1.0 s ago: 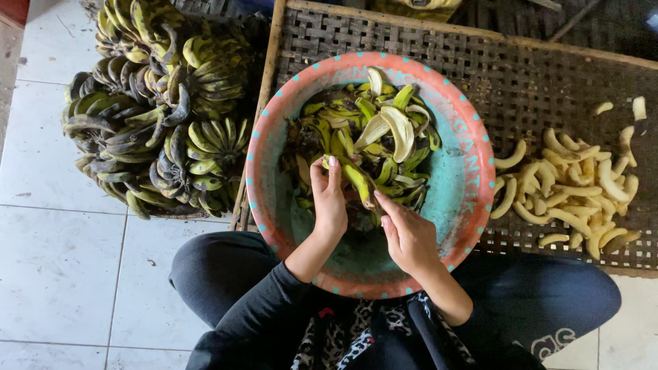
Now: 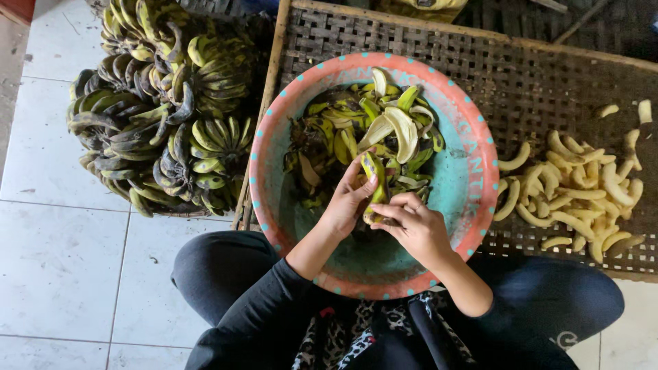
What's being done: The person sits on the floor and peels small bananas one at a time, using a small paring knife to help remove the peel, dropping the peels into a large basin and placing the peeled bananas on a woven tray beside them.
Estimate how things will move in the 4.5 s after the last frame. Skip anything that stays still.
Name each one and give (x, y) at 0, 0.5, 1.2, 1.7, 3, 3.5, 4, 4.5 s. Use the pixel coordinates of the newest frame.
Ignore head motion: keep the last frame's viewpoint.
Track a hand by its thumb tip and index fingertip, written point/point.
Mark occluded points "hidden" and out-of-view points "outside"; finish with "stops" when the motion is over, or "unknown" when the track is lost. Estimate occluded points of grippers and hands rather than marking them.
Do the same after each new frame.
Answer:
small banana: (375, 187) (385, 207) (382, 197) (381, 184) (539, 167) hidden hidden hidden
paring knife with blue handle: hidden (498, 144) (446, 182) (421, 200) (559, 200) hidden hidden hidden
green-yellow banana peel: hidden hidden hidden (400, 192) (379, 198) (389, 189) stops
left hand: (375, 178)/(374, 148) (395, 202)/(393, 171) (375, 177)/(381, 175) (399, 190)/(391, 165) (394, 195)/(392, 186) (202, 125)/(202, 112) (118, 176)/(110, 170) (191, 162)/(174, 158)
right hand: (378, 227)/(373, 208) (469, 144)/(469, 142) (394, 181)/(394, 182) (417, 176)/(409, 180) (532, 176)/(529, 176) (529, 162)/(541, 174) (541, 159)/(550, 164) unknown

